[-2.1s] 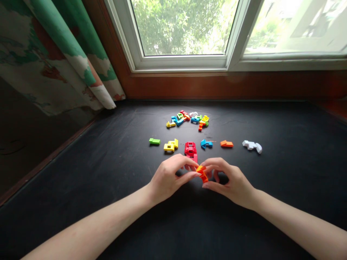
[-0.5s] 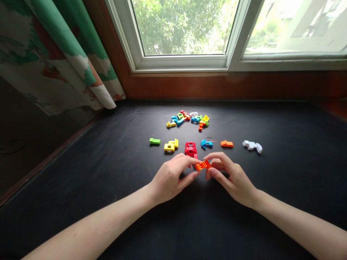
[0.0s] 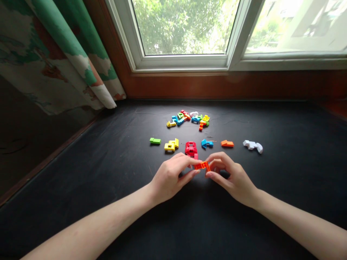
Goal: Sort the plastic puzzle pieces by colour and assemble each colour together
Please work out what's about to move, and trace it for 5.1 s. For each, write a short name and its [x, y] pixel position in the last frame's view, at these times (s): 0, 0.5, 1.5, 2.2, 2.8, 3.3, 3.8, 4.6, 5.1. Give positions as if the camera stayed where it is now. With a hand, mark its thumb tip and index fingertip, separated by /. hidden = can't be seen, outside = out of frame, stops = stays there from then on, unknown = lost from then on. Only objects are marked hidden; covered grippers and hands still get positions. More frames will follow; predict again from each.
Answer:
orange plastic puzzle piece: [202, 166] [204, 168] [203, 170] [203, 170] [203, 172] [232, 151] [232, 148] stops
left hand: [197, 170]/[203, 165] [198, 172]/[204, 167] [199, 174]/[201, 170] [199, 174]/[200, 169] [200, 175]/[200, 172] [198, 174]/[198, 168] [198, 173]/[198, 168] [195, 167]/[197, 163] [171, 127]/[169, 119]
right hand: [206, 171]/[208, 164] [207, 170]/[207, 166] [206, 174]/[206, 167] [209, 174]/[206, 167] [209, 174]/[206, 169] [234, 152]/[236, 152] [232, 149]/[230, 141] [227, 150]/[219, 144] [219, 163]/[210, 161]

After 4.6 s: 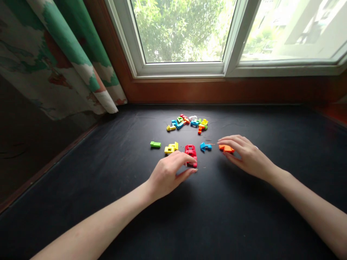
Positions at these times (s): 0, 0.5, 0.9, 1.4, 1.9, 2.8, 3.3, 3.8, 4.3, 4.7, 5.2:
yellow plastic puzzle piece: [171, 129] [171, 129] [174, 129] [190, 156] [191, 171] [195, 171] [196, 173] [195, 173] stops
left hand: [195, 169]/[197, 164] [171, 131]/[169, 124] [171, 132]/[170, 129] [184, 160]/[185, 153] [189, 176]/[192, 164] [189, 173]/[197, 163] [192, 176]/[194, 168] [191, 175]/[194, 168] [193, 175]/[193, 168] [192, 175]/[194, 169] [191, 175]/[193, 165]
right hand: [225, 152]/[217, 147] [218, 165]/[209, 163] [218, 164]/[208, 163] [211, 160]/[207, 159] [197, 170]/[197, 169] [198, 171]/[200, 167] [199, 171]/[200, 170] [198, 171]/[200, 171] [198, 174]/[201, 171] [197, 175]/[199, 172] [197, 175]/[198, 172]

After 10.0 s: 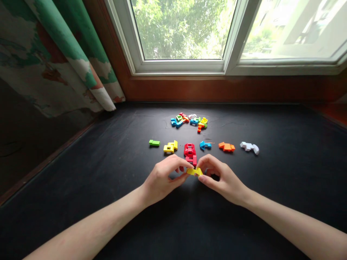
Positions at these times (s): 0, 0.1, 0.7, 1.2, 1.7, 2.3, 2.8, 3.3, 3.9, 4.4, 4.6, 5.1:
right hand: [196, 177]/[197, 171] [197, 176]/[198, 170] [196, 177]/[199, 167] [199, 174]/[198, 166] [198, 175]/[197, 169] [199, 173]/[199, 170] [199, 173]/[199, 171] [197, 174]/[197, 167] [198, 176]/[199, 166] [198, 175]/[197, 164] stops

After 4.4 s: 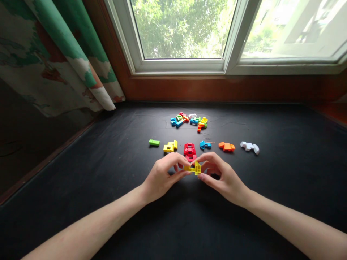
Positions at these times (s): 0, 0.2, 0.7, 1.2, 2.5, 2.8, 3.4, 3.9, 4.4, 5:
yellow plastic puzzle piece: [194, 169] [194, 169] [196, 167] [199, 169] [193, 169] [191, 172] [165, 154] stops
left hand: [189, 172]/[188, 170] [190, 172]/[187, 171] [191, 172]/[189, 167] [188, 167]/[189, 166] [189, 173]/[189, 165] [189, 178]/[189, 169] [164, 158]/[163, 153] [162, 156]/[164, 149] [166, 156]/[170, 150] [168, 146]/[170, 140]
right hand: [198, 175]/[197, 164] [198, 176]/[197, 164] [200, 172]/[199, 163] [203, 166]/[196, 163] [197, 173]/[200, 169] [198, 176]/[198, 172] [200, 175]/[197, 171] stops

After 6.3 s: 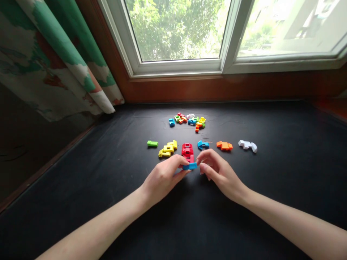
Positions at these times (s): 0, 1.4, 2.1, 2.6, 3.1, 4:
blue plastic puzzle piece: [190, 166] [190, 165] [190, 167] [190, 166] [190, 168] [190, 174]
left hand: [189, 170]/[189, 166] [187, 169]/[190, 163] [190, 172]/[190, 166] [190, 171]/[187, 169] [192, 175]/[186, 174] [191, 181]/[191, 168]
right hand: [199, 164]/[198, 162] [196, 166]/[196, 165] [197, 165]/[196, 167] [195, 167]/[194, 165] [195, 168]/[194, 166] [195, 169]/[195, 170]

